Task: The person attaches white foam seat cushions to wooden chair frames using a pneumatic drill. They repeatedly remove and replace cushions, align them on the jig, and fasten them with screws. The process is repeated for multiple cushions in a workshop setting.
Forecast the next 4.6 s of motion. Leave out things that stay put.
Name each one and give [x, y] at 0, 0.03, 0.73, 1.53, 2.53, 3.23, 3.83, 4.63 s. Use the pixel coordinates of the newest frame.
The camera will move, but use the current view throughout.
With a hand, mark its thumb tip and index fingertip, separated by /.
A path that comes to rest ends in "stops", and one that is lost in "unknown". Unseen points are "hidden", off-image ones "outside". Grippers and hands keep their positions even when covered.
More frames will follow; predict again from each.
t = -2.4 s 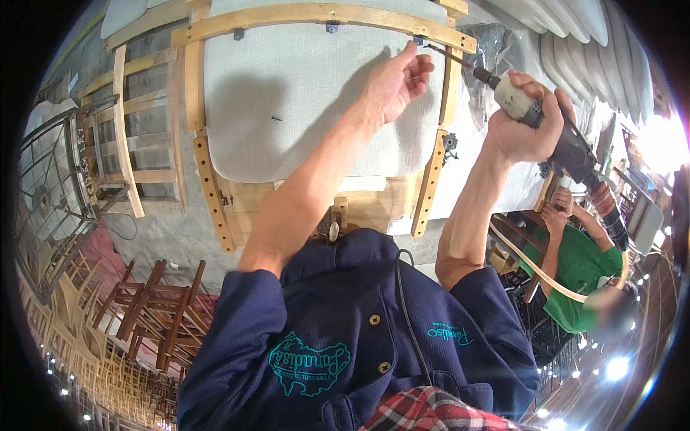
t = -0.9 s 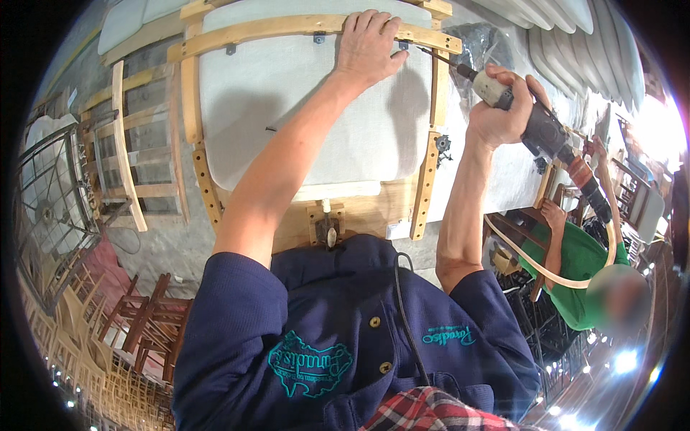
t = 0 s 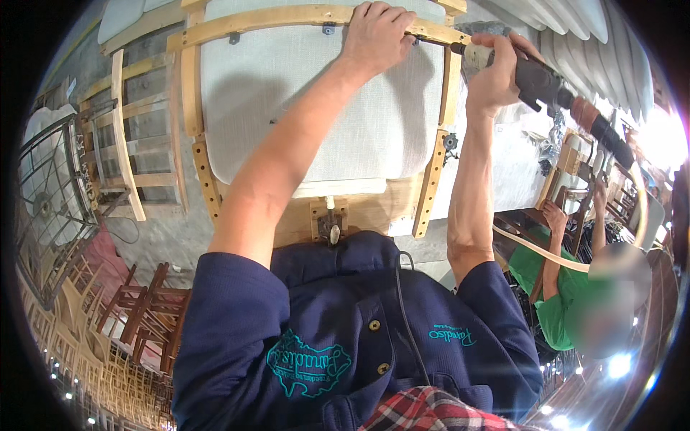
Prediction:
pneumatic drill: [528, 78] [524, 70] [527, 47] [530, 61] [521, 38] [521, 38] [515, 35] [511, 39]
right hand: [490, 39]/[489, 36] [488, 35]/[487, 32] [488, 17]/[481, 17] [491, 27]/[498, 23] [475, 16]/[473, 13] [475, 17]/[465, 22] [470, 11]/[458, 17] [464, 16]/[452, 20]

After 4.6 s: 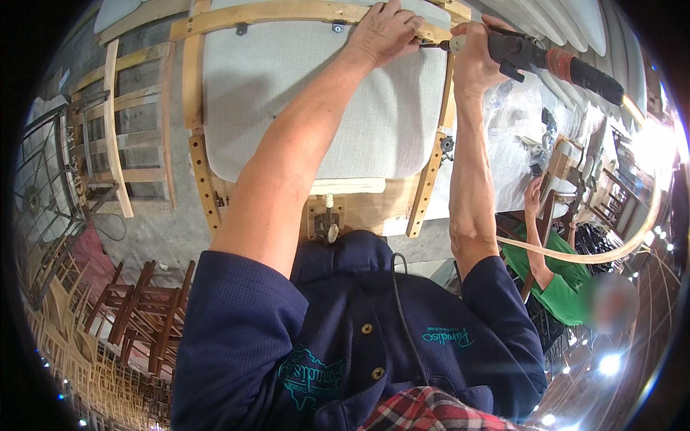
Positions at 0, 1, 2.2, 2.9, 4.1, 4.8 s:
pneumatic drill: [513, 52] [505, 43] [509, 226] [487, 213] outside outside
small black screw: hidden [279, 117] [341, 113] [321, 94] [250, 25] hidden
left hand: [415, 46]/[417, 23] [267, 110]/[259, 94] [319, 111]/[327, 104] [300, 94]/[312, 80] [251, 29]/[234, 5] [258, 23]/[249, 2]
right hand: [471, 27]/[458, 30] [473, 23]/[472, 16] [489, 186]/[512, 169] [461, 168]/[484, 148] outside outside

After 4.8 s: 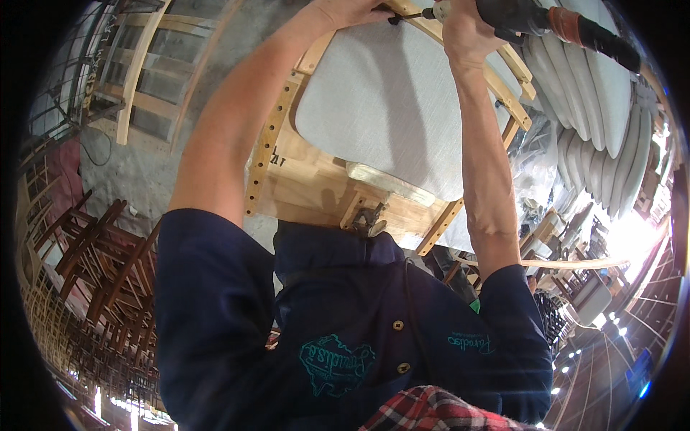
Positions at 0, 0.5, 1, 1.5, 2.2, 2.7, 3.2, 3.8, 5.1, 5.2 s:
pneumatic drill: [505, 13] [522, 19] [506, 8] [502, 8] outside outside outside outside outside [493, 10]

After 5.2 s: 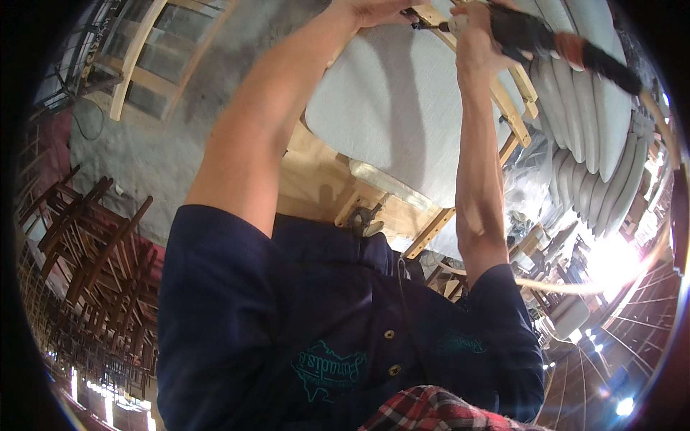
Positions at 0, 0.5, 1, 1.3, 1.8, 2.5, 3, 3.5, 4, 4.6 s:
pneumatic drill: [517, 31] [557, 193] [562, 153] [560, 144] [565, 124] [565, 118] [579, 166] [565, 177] [564, 173] [533, 248]
left hand: [413, 20]/[426, 6] [419, 22]/[422, 4] [413, 24]/[419, 4] [414, 23]/[421, 3] [415, 24]/[421, 5] [415, 24]/[420, 4] [414, 24]/[422, 4] [410, 23]/[418, 0] [409, 23]/[418, 0] [404, 19]/outside
right hand: [477, 9]/[473, 6] [538, 151]/[545, 151] [534, 106]/[527, 103] [535, 101]/[545, 103] [529, 81]/[530, 78] [527, 76]/[515, 80] [553, 125]/[549, 125] [544, 141]/[542, 142] [539, 138]/[540, 136] [527, 215]/[534, 219]

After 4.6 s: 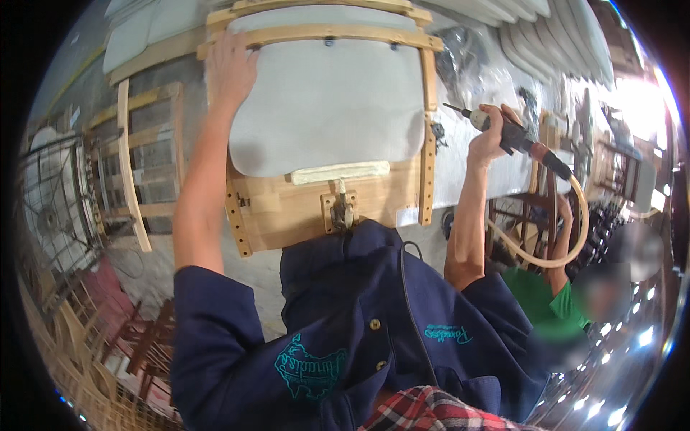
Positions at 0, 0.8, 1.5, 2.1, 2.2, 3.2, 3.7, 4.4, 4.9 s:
pneumatic drill: [510, 134] [488, 150] [480, 151] stops
white seat cushion with three clips: [329, 95] [329, 95] [329, 95] [329, 95] [329, 95] [323, 91] [328, 84] [335, 175] [507, 236]
left hand: [259, 51]/[245, 29] [290, 147]/[268, 121] [284, 185]/[275, 170] [284, 191]/[273, 175] [283, 188]/[271, 173] [251, 126]/[233, 142] [249, 115]/[236, 124] [231, 218]/[217, 211] unknown
right hand: [492, 109]/[503, 108] [461, 121]/[470, 116] [332, 185]/[330, 187] [352, 199]/[351, 204] [359, 195]/[358, 199] [410, 106]/[418, 120] [404, 94]/[413, 107] [439, 191]/[440, 192] [541, 307]/[541, 236]

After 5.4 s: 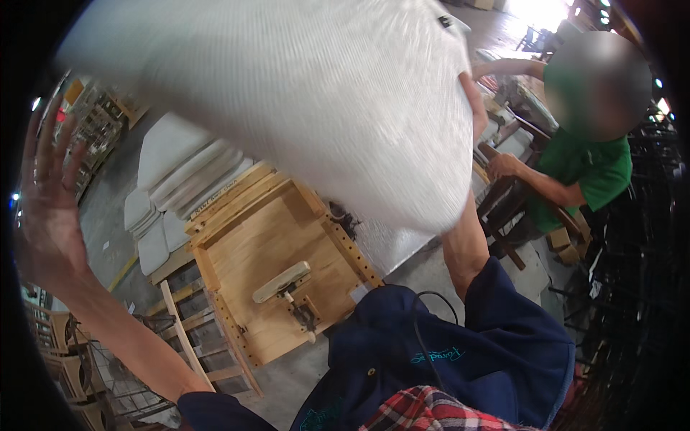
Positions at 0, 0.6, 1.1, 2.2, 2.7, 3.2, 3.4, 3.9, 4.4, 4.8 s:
white seat cushion with three clips: [313, 86] [369, 1] [352, 20] [357, 15] stops
plain white seat cushion: hidden [265, 87] [265, 87] [265, 87] [194, 132] [173, 162] [173, 154] [196, 194] [265, 251] [265, 286]
right hand: [455, 77]/[425, 67] outside [380, 19]/[379, 27] [215, 125]/[227, 133] [219, 109]/[241, 109] [183, 160]/[192, 165] [180, 153]/[188, 155] [213, 203]/[228, 193] [323, 245]/[344, 228] [329, 259]/[343, 254]

